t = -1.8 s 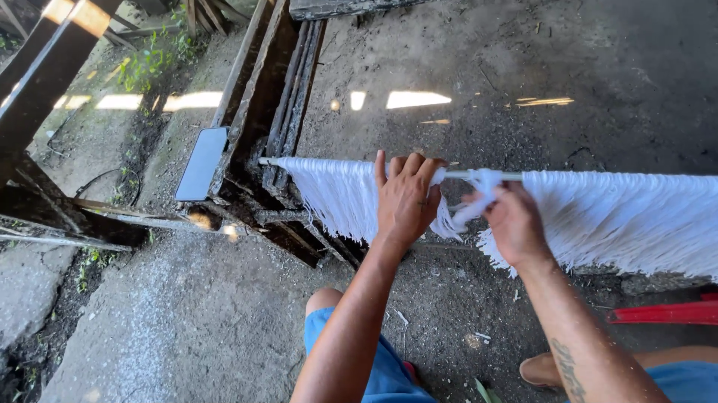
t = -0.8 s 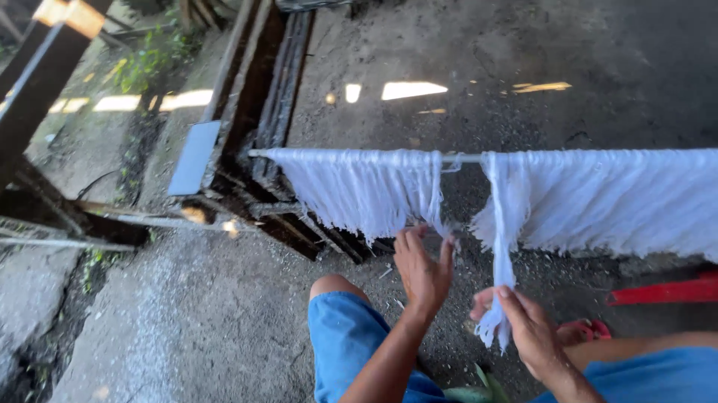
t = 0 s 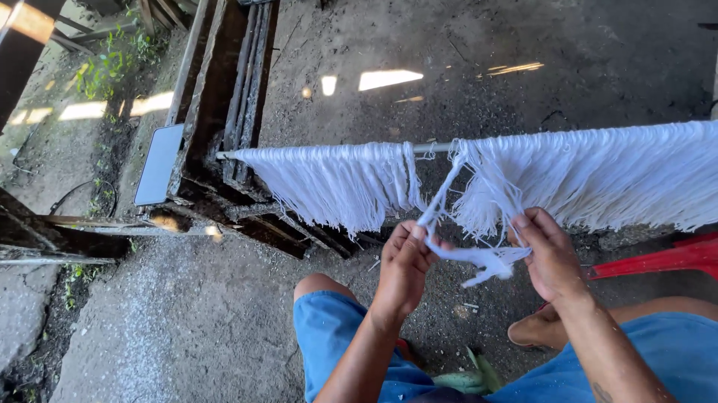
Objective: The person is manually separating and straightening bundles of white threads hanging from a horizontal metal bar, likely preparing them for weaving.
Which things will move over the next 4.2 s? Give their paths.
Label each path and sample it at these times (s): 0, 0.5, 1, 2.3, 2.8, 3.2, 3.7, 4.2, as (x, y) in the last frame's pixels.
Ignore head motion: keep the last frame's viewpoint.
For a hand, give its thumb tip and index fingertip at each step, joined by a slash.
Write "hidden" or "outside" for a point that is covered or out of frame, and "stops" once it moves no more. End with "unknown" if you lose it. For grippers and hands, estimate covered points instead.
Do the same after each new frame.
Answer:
bundle of white threads: (471, 218) (465, 221) (468, 218) (441, 222) (466, 222) (467, 224) (465, 220) (459, 214)
left hand: (423, 229)/(427, 231) (434, 258)/(440, 262) (450, 258)/(453, 262) (428, 249)/(442, 246) (474, 249)/(472, 248) (469, 244)/(464, 249) (458, 234)/(461, 237) (431, 262)/(440, 274)
right hand: (519, 215)/(513, 223) (472, 236)/(450, 237) (466, 238)/(470, 255) (514, 219)/(511, 226) (469, 321)/(465, 334) (473, 240)/(471, 240) (497, 234)/(495, 234) (471, 230)/(451, 235)

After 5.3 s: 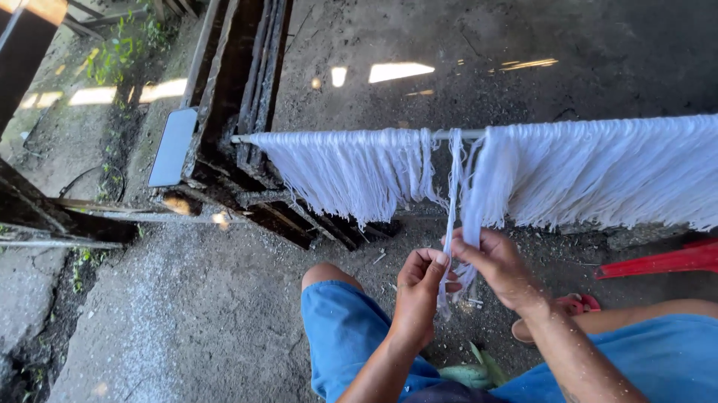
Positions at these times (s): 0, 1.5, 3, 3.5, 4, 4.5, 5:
bundle of white threads: (471, 213) (489, 193) (494, 212) (484, 210) (495, 205) (492, 212) (484, 214)
left hand: (441, 256)/(444, 264) (440, 301)/(441, 323) (455, 239)/(455, 235) (477, 241)/(471, 246) (442, 237)/(447, 244) (443, 236)/(451, 239) (472, 262)/(468, 265)
right hand: (458, 244)/(451, 246) (490, 224)/(487, 233) (504, 226)/(497, 228) (475, 230)/(475, 236) (505, 225)/(501, 231) (483, 238)/(481, 243) (475, 254)/(474, 243)

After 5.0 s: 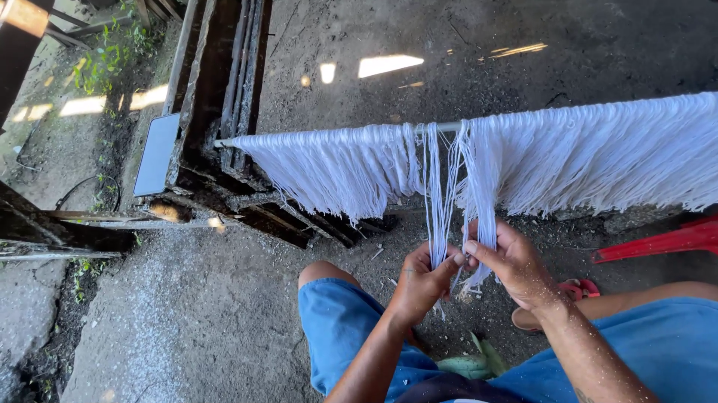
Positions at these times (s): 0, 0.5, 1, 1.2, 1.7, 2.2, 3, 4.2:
bundle of white threads: (473, 204) (474, 205) (471, 203) (522, 201) (493, 163) (472, 184) (465, 196) (418, 203)
left hand: (464, 254)/(460, 256) (450, 232)/(458, 240) (469, 282)/(473, 298) (474, 304)/(477, 309) (400, 147)/(386, 116) (426, 180)/(420, 167) (467, 222)/(457, 223) (443, 226)/(440, 217)
right hand: (467, 244)/(466, 233) (476, 240)/(471, 221) (472, 237)/(453, 241) (531, 243)/(518, 248) (427, 163)/(430, 143) (469, 216)/(458, 232) (475, 210)/(466, 209) (426, 251)/(431, 252)

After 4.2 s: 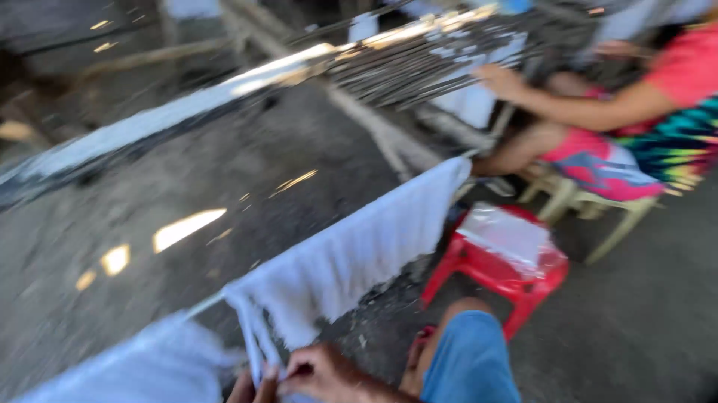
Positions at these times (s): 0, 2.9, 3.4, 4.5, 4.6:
bundle of white threads: (258, 341) hidden (270, 332) (266, 339) (266, 338)
right hand: (283, 385)/(288, 382) (306, 330)/(304, 329) (283, 362)/(289, 368) (279, 363)/(282, 367) (283, 358)/(284, 360)

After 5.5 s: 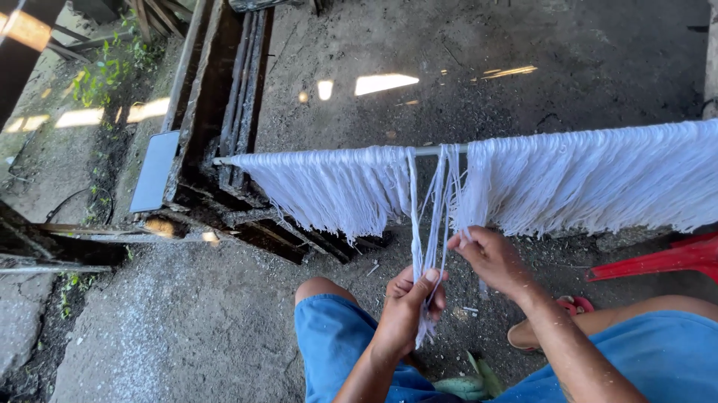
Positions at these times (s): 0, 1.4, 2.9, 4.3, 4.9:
left hand: (434, 272)/(446, 277) (425, 255)/(424, 264) (428, 252)/(428, 254) (400, 263)/(400, 272) (393, 264)/(400, 272)
right hand: (467, 242)/(453, 241) (455, 242)/(449, 245) (442, 236)/(434, 244) (454, 228)/(453, 235) (444, 248)/(443, 250)

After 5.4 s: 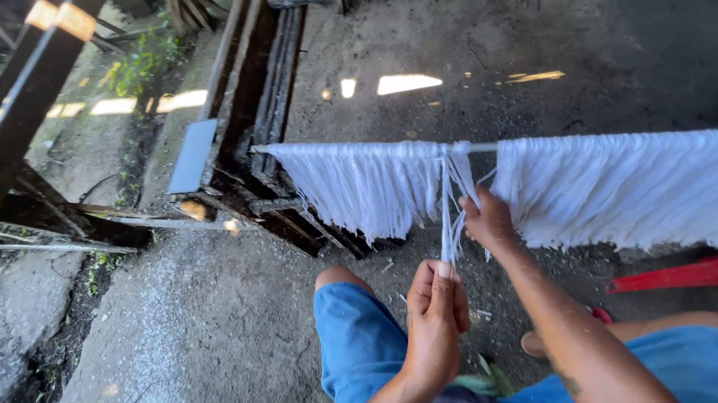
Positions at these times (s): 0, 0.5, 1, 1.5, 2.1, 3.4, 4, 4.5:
bundle of white threads: (455, 207) (457, 227) (463, 225) (457, 231) (460, 228) (475, 219) (477, 224) (456, 220)
left hand: (443, 270)/(451, 290) (460, 239)/(456, 246) (420, 239)/(421, 244) (444, 260)/(443, 269) (447, 241)/(450, 247) (410, 258)/(412, 271) (413, 260)/(413, 271) (428, 263)/(429, 272)
right hand: (462, 206)/(464, 210) (449, 256)/(452, 258) (473, 247)/(475, 245) (449, 250)/(443, 251) (447, 251)/(445, 254) (483, 229)/(478, 218) (481, 234)/(480, 231) (436, 245)/(431, 250)

